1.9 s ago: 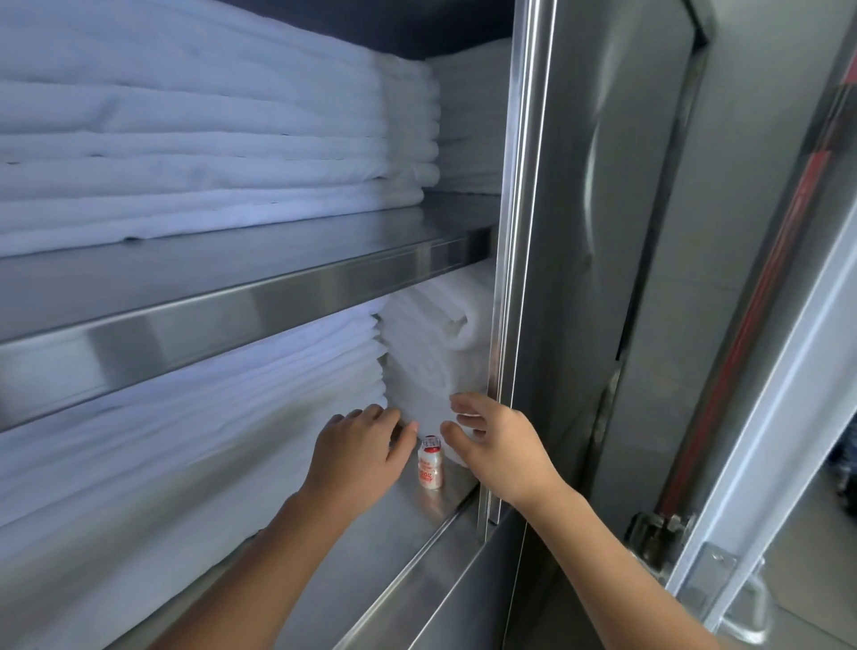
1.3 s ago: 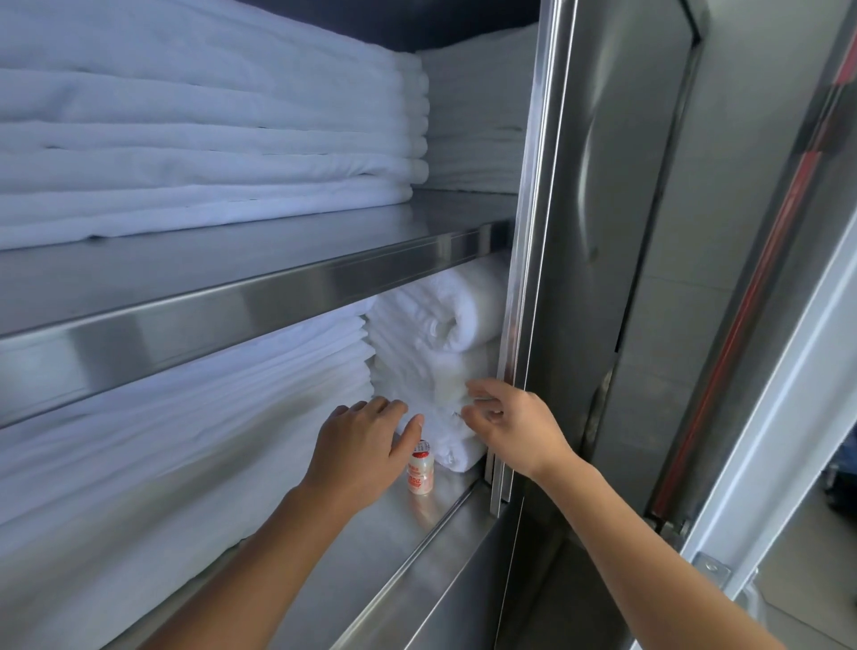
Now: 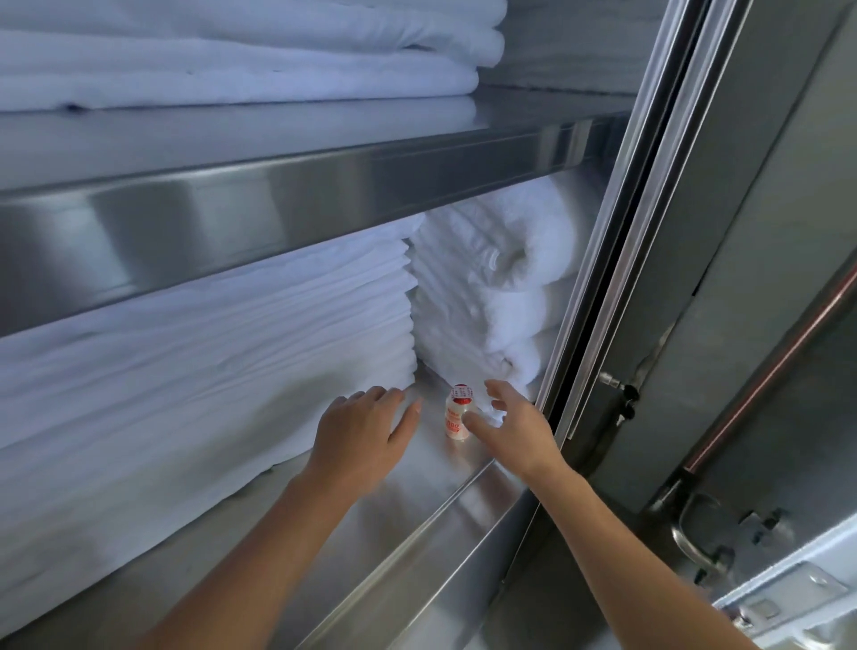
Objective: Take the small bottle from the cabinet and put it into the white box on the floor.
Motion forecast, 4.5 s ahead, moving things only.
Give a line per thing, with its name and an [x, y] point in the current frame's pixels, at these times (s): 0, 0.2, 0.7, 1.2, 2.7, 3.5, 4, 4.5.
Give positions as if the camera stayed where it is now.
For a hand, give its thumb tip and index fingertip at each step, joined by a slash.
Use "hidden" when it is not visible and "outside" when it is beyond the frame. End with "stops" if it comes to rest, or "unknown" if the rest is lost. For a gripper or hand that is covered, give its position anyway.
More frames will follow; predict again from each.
small drink bottle with red foil cap: [458, 414] [460, 410] [452, 441] [468, 457] outside hidden hidden hidden
left hand: [413, 402]/[397, 406] [406, 409]/[393, 413] [390, 453]/[385, 452] [404, 480]/[387, 472] outside unknown
right hand: [462, 413]/[484, 381] [444, 420]/[462, 395] [439, 455]/[450, 428] [452, 469]/[466, 436] outside unknown

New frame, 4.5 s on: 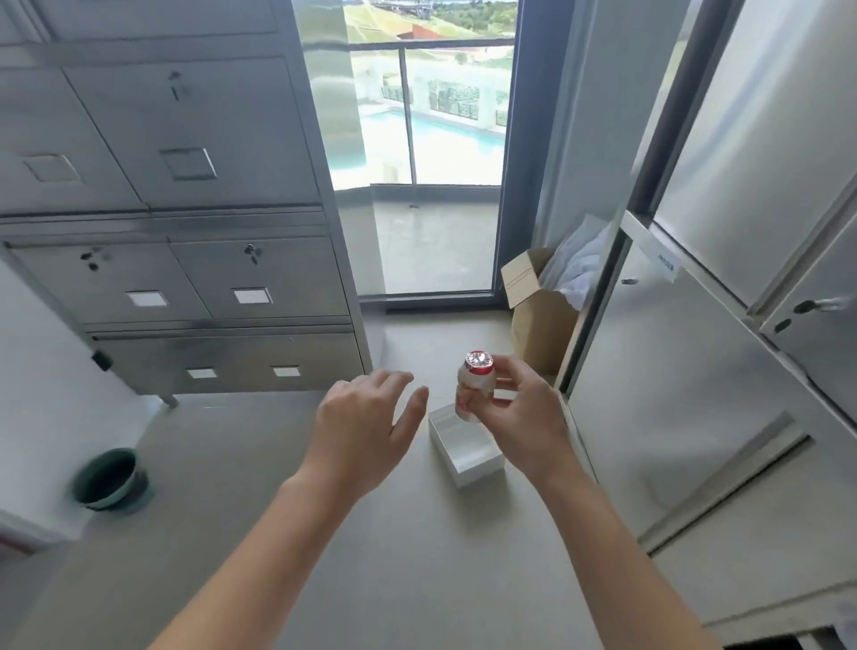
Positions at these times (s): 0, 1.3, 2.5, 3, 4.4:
small drink bottle with red foil cap: [474, 383] [458, 339] [477, 390] [467, 388] [462, 449]
left hand: [420, 389]/[410, 392] [434, 316]/[431, 326] [456, 398]/[454, 399] [452, 394]/[451, 394] [442, 412]/[441, 414]
right hand: [459, 385]/[475, 364] [448, 336]/[457, 327] [473, 393]/[478, 386] [464, 390]/[469, 384] [459, 450]/[460, 444]

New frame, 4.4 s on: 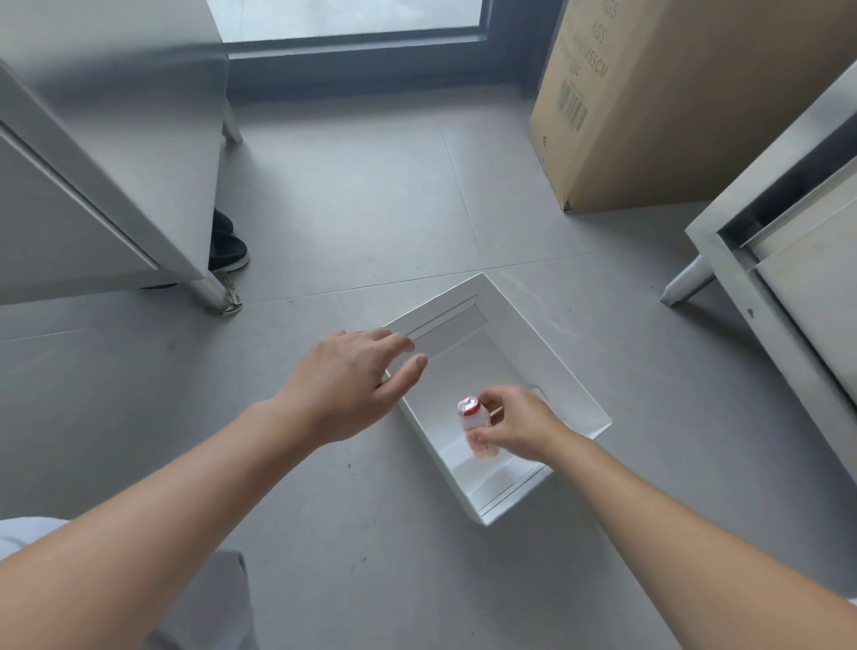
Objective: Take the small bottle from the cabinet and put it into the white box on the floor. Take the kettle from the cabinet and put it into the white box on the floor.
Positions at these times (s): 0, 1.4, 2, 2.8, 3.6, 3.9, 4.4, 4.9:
small drink bottle with red foil cap: [477, 426] [471, 470] [482, 430] [484, 474] stops
left hand: [423, 356]/[415, 355] [438, 362]/[428, 364] [451, 358]/[440, 356] [464, 381]/[451, 366] [470, 320]/[451, 311] [453, 329]/[435, 317] [506, 61]/[445, 143] unknown
right hand: [472, 438]/[471, 416] [471, 473]/[466, 451] [478, 427]/[492, 429] [491, 468]/[496, 447] [510, 332]/[519, 294] [496, 344]/[506, 312] [562, 154]/[578, 124] unknown

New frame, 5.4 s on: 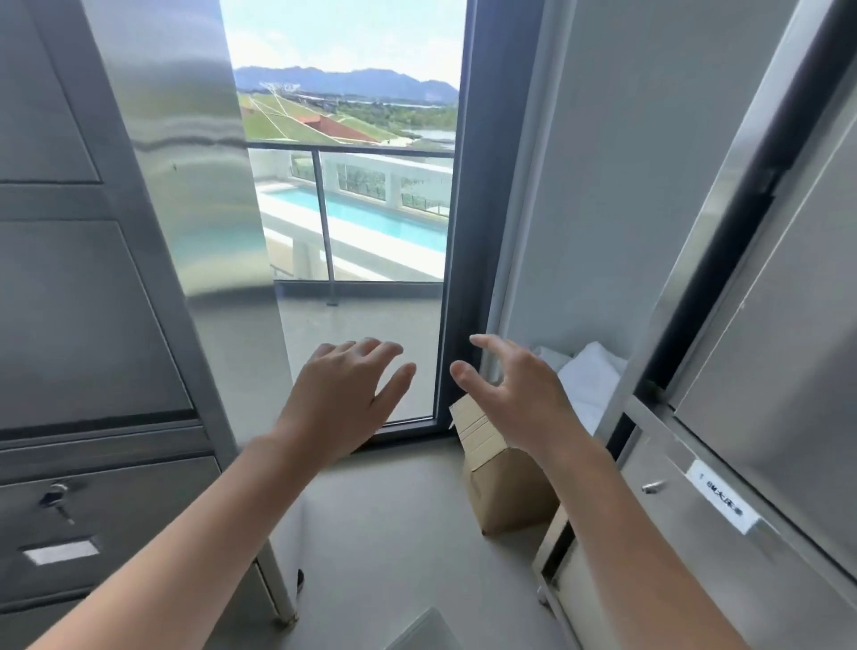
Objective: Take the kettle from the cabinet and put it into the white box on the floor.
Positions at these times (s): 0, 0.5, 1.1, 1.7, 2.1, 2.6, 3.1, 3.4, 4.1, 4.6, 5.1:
left hand: [409, 367]/[396, 361] [414, 376]/[396, 363] [625, 395]/[609, 379] unknown
right hand: [454, 360]/[470, 331] [469, 376]/[487, 340] [695, 429]/[727, 402] unknown

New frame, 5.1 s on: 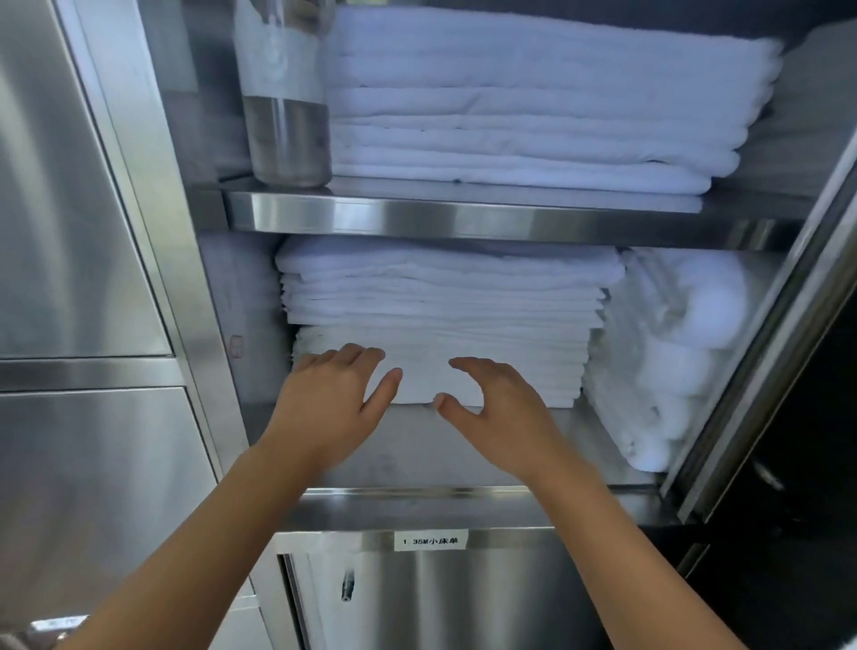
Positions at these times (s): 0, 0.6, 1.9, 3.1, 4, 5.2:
clear water bottle (kettle) with white lid and strap: [284, 74] [284, 74] [279, 38] [362, 63] [108, 638] hidden
left hand: [395, 374]/[378, 365] [317, 159]/[300, 172] [290, 86]/[276, 88] [301, 153]/[262, 178] outside unknown
right hand: [438, 393]/[451, 355] [371, 188]/[372, 144] [255, 92]/[293, 75] [363, 122]/[374, 100] outside/[151, 624] unknown

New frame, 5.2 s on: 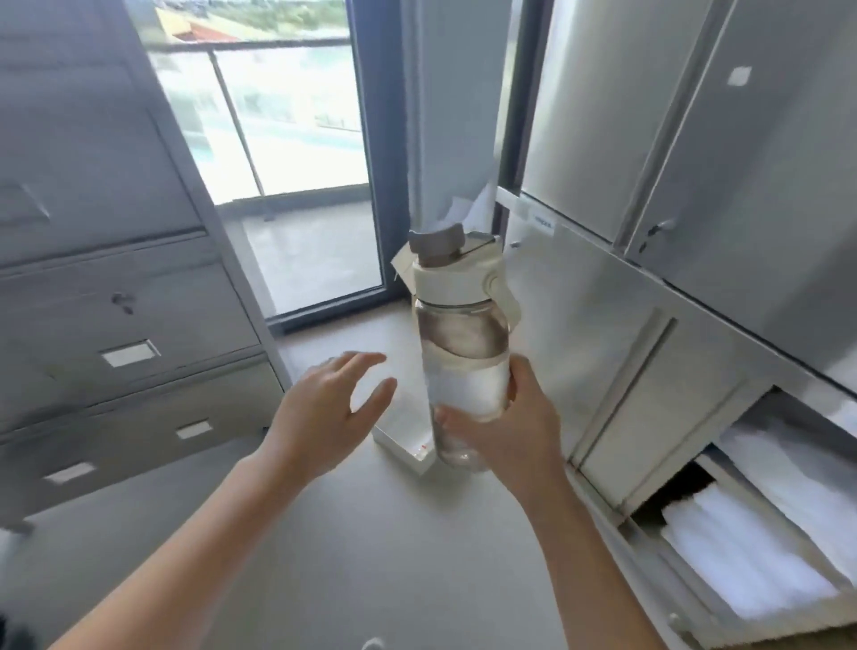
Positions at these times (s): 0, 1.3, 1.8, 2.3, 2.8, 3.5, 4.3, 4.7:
clear water bottle (kettle) with white lid and strap: [463, 348] [391, 228] [381, 246] [377, 300] [397, 365] [412, 373] [404, 404] [404, 407]
left hand: [392, 380]/[387, 361] [352, 250]/[350, 251] [339, 255]/[343, 260] [343, 307]/[346, 313] [373, 369]/[373, 372] [387, 379]/[388, 381] [390, 398]/[391, 399] [388, 402]/[387, 405]
right hand: [436, 413]/[482, 369] [379, 250]/[401, 238] [362, 261]/[388, 253] [361, 310]/[382, 309] [384, 376]/[400, 373] [398, 384]/[416, 381] [393, 415]/[411, 405] [395, 419]/[412, 408]

